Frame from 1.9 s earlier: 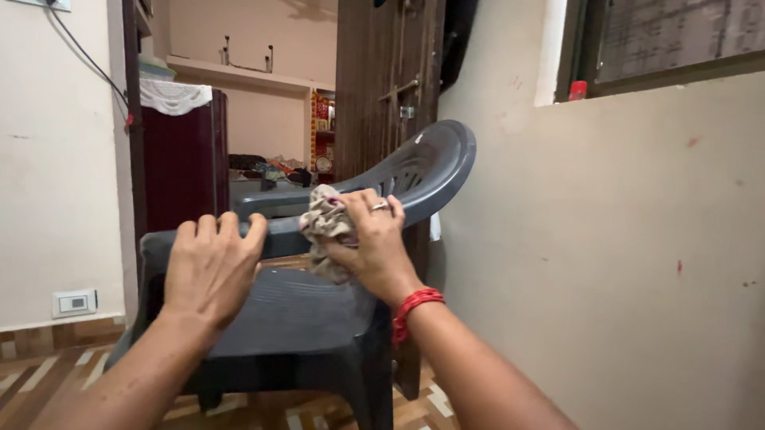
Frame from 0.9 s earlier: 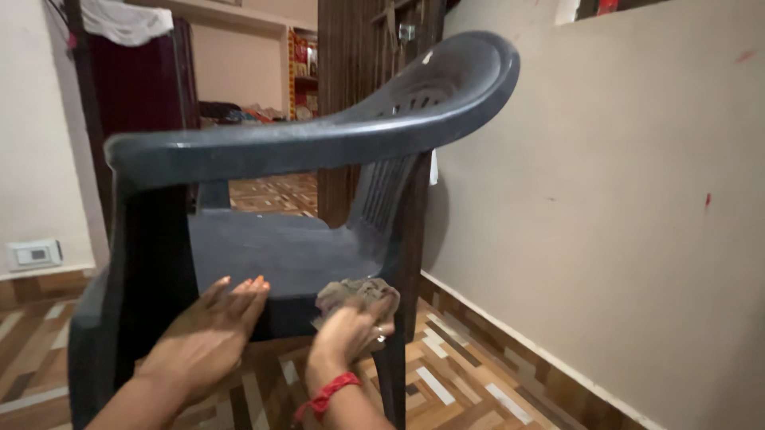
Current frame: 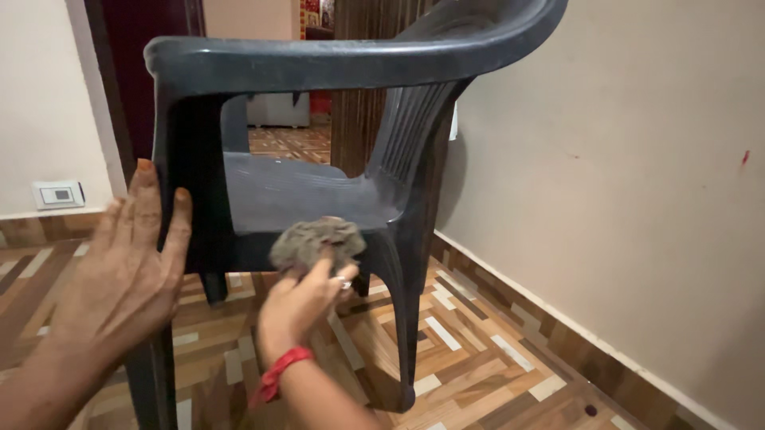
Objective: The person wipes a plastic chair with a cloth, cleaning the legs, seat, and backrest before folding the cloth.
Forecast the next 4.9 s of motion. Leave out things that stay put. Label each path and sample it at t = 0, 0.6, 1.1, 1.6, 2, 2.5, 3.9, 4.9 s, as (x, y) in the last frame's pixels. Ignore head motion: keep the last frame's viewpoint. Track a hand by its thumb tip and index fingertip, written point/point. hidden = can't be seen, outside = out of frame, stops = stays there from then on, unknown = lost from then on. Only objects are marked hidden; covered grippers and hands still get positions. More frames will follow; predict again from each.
crumpled beige cleaning cloth: (317, 245) (206, 273) (166, 293) (175, 364) (180, 412) outside outside outside
left hand: (177, 251)/(175, 190) (142, 276)/(121, 211) (129, 317)/(119, 253) (130, 366)/(121, 309) (130, 424)/(130, 367) outside outside outside/(21, 423)
right hand: (297, 272)/(323, 247) (212, 312)/(228, 272) (170, 308)/(168, 283) (175, 381)/(168, 353) outside/(175, 401) outside outside outside

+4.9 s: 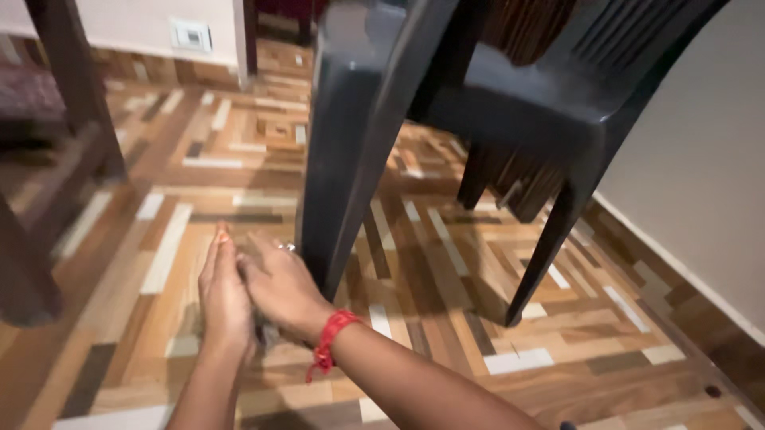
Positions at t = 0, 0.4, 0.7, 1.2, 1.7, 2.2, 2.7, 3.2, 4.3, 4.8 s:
dark grey plastic armchair: (484, 90) (484, 90) (484, 90) (507, 64) (488, 63) (516, 92) (573, 99) (625, 110) (628, 123) (594, 130)
left hand: (224, 239)/(230, 223) outside outside outside outside outside outside outside outside outside
right hand: (247, 261)/(249, 237) outside outside outside outside outside outside outside outside outside

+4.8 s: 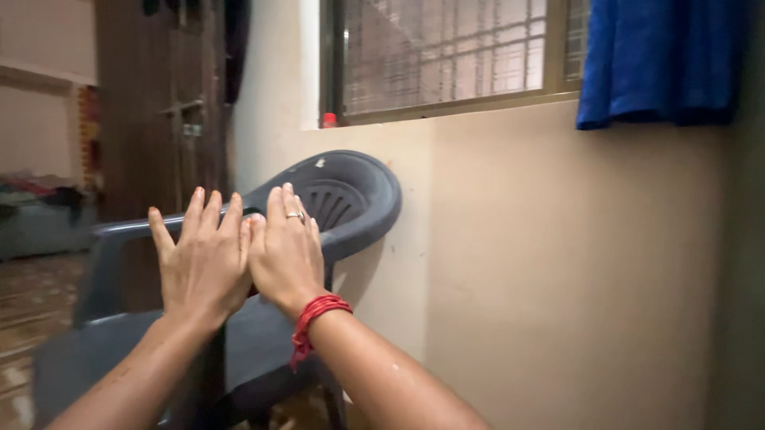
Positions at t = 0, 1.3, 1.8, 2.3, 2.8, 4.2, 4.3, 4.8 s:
left hand: (247, 224)/(234, 196) outside outside outside outside unknown
right hand: (258, 219)/(279, 191) outside outside outside unknown

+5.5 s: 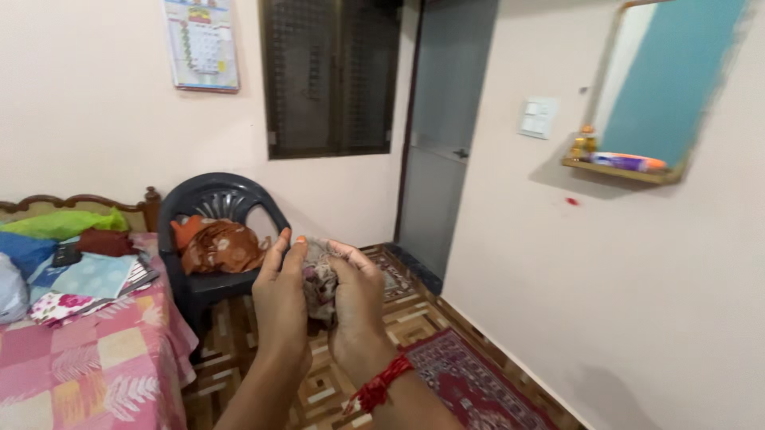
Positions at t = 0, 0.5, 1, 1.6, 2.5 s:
crumpled beige cleaning cloth: (318, 281) (268, 213) (266, 190) (246, 213) hidden
left hand: (297, 241)/(291, 233) (252, 194)/(258, 193) (259, 172)/(247, 178) (240, 204)/(243, 205) (200, 211)/(207, 213)
right hand: (331, 257)/(318, 244) (274, 201)/(268, 202) (271, 181)/(265, 180) (245, 205)/(240, 208) (208, 207)/(194, 218)

